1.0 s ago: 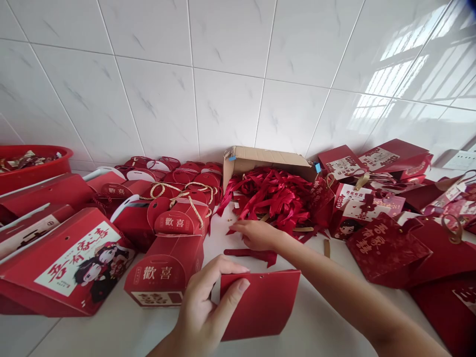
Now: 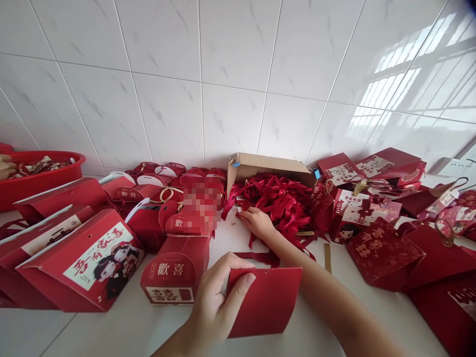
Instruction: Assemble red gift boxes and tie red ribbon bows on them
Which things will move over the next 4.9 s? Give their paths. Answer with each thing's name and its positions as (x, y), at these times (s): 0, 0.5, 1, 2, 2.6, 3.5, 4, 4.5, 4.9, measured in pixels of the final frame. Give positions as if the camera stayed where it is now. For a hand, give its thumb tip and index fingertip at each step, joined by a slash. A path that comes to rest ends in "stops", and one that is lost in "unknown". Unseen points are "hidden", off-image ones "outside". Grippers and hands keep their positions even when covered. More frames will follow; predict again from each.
red gift box with plain side: (266, 301) (269, 275) (299, 304) (299, 304) (299, 304) (272, 278) (272, 277) (279, 282) (278, 283)
gold handle strap: hidden (291, 194) (353, 303) hidden hidden (332, 266) (338, 283) (333, 279) (323, 272)
left hand: (248, 274)/(253, 272) (260, 248)/(261, 250) (341, 282)/(378, 268) (291, 243)/(305, 254) (306, 248)/(311, 257) (260, 265)/(250, 255) (261, 264)/(253, 252) (269, 260)/(273, 246) (272, 260)/(271, 250)
right hand: (242, 216)/(240, 216) (298, 181)/(292, 174) (374, 294)/(390, 329) (328, 259)/(307, 275) (335, 260)/(334, 265) (321, 279)/(320, 283) (313, 259)/(315, 252) (309, 260)/(308, 260) (304, 257)/(307, 254)

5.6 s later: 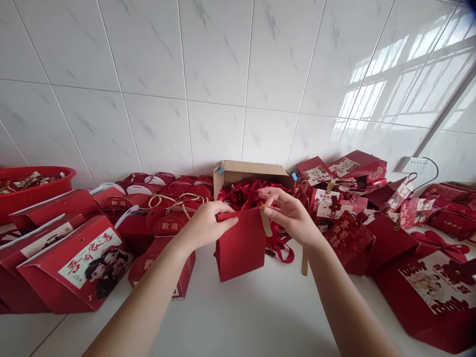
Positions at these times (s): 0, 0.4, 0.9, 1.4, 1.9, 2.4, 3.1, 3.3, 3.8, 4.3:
red gift box with plain side: (241, 244) (247, 230) (255, 229) (257, 233) (263, 239) (249, 224) (252, 223) (254, 225) (253, 217) (228, 204)
gold handle strap: (266, 222) (272, 207) (279, 227) (292, 241) (354, 251) (261, 224) (261, 223) (278, 219) (275, 228) (256, 212)
left hand: (239, 218)/(238, 220) (236, 199)/(233, 211) (235, 204)/(237, 203) (229, 216)/(237, 214) (244, 256)/(252, 236) (240, 211)/(243, 209) (247, 223)/(255, 217) (252, 229)/(258, 223) (257, 232)/(249, 233) (230, 209)/(222, 210)
right hand: (265, 209)/(269, 209) (273, 198)/(277, 200) (297, 206)/(302, 209) (312, 223)/(321, 226) (347, 246)/(363, 254) (267, 226)/(268, 229) (265, 225)/(263, 223) (270, 224)/(279, 215) (278, 229)/(283, 218) (271, 222)/(270, 224)

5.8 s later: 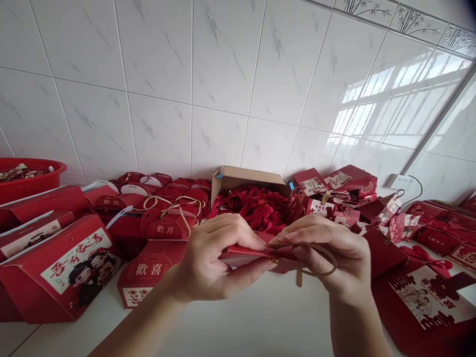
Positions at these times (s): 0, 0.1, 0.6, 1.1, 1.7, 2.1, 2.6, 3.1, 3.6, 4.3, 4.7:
red gift box with plain side: (257, 252) (256, 251) (253, 252) (251, 253) (261, 248) (257, 241) (249, 229) (252, 229) (250, 245) (237, 257) (247, 249)
gold handle strap: (324, 260) (324, 259) (319, 266) (318, 273) (315, 283) (318, 289) (308, 262) (309, 264) (293, 239) (278, 221) (288, 217)
left hand: (272, 260)/(267, 253) (274, 260)/(269, 254) (274, 260)/(266, 252) (272, 258)/(268, 253) (276, 257)/(279, 256) (275, 261)/(278, 262) (266, 256)/(272, 259) (265, 251)/(270, 255) (260, 231)/(262, 233) (255, 218)/(254, 225) (261, 221)/(253, 208)
right hand: (293, 254)/(288, 243) (293, 254)/(288, 242) (293, 263)/(284, 254) (294, 267)/(284, 266) (298, 273)/(286, 271) (307, 285)/(288, 277) (277, 277)/(274, 239) (270, 263)/(272, 255) (267, 243)/(268, 238) (256, 230)/(258, 226) (266, 217)/(268, 217)

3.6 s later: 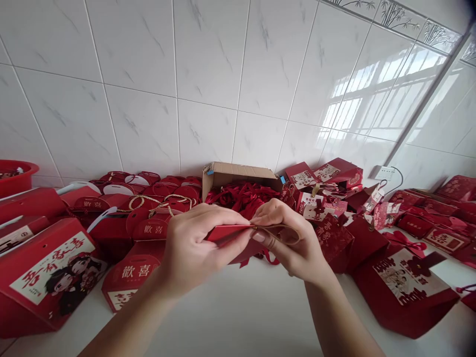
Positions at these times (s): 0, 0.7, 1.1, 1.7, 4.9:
red gift box with plain side: (239, 241) (225, 255) (232, 246) (230, 247) (325, 181)
gold handle strap: (281, 233) (267, 216) (275, 211) (277, 205) (342, 198)
red gift box with cartoon couple: (43, 278) (43, 278) (43, 278) (43, 278) (41, 258)
left hand: (248, 226)/(249, 229) (243, 214)/(242, 221) (249, 216)/(242, 204) (244, 233)/(241, 217) outside
right hand: (255, 239)/(255, 233) (245, 226)/(247, 222) (255, 212)/(257, 212) (277, 200)/(273, 214) unknown

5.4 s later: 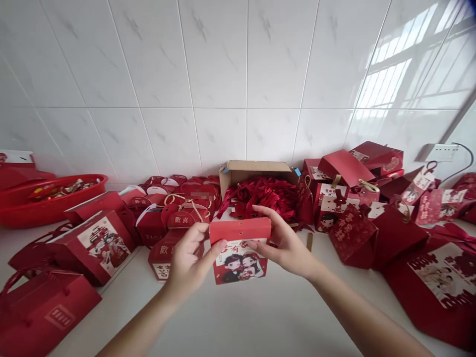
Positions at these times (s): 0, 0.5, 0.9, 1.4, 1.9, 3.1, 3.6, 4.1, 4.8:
red gift box with cartoon couple: (239, 252) (243, 277) (245, 283) (248, 291) (249, 292) (249, 289) (243, 262) (248, 247) (248, 247)
dark red handle strap: hidden hidden hidden hidden hidden hidden (269, 214) (297, 209) (286, 225)
left hand: (224, 241)/(219, 235) (232, 257)/(234, 251) (234, 259)/(236, 262) (234, 270)/(237, 269) (233, 274)/(238, 267) (232, 275)/(236, 262) (230, 249)/(233, 240) (255, 213)/(261, 214) (259, 228)/(265, 234)
right hand: (251, 245)/(251, 207) (253, 258)/(250, 248) (252, 266)/(255, 267) (263, 216)/(256, 216) (250, 230)/(246, 227) (281, 248)/(279, 239) (271, 221)/(271, 222) (284, 220)/(285, 216) (271, 241)/(270, 233)

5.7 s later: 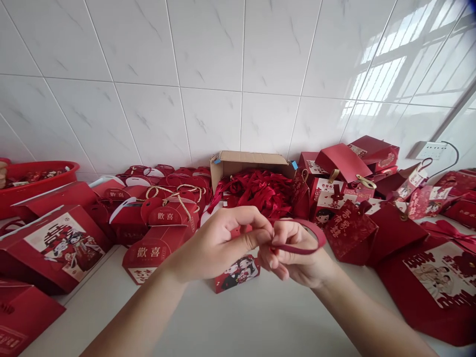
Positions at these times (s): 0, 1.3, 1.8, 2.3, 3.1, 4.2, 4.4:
red gift box with cartoon couple: (237, 272) (237, 283) (237, 283) (241, 281) (255, 271) (250, 286) (251, 284)
dark red handle strap: (300, 236) (233, 265) (235, 262) (239, 261) (234, 280) (224, 296) (222, 297)
left hand: (271, 230)/(271, 247) (234, 257)/(234, 257) (236, 259)/(236, 259) (233, 269)/(235, 271) (240, 299)/(250, 275) (232, 282)/(241, 281) (234, 288)/(244, 289)
right hand: (274, 255)/(275, 251) (249, 265)/(242, 269) (251, 264)/(244, 267) (245, 271)/(253, 255) (255, 285)/(261, 286) (248, 306)/(256, 309) (247, 305)/(255, 306)

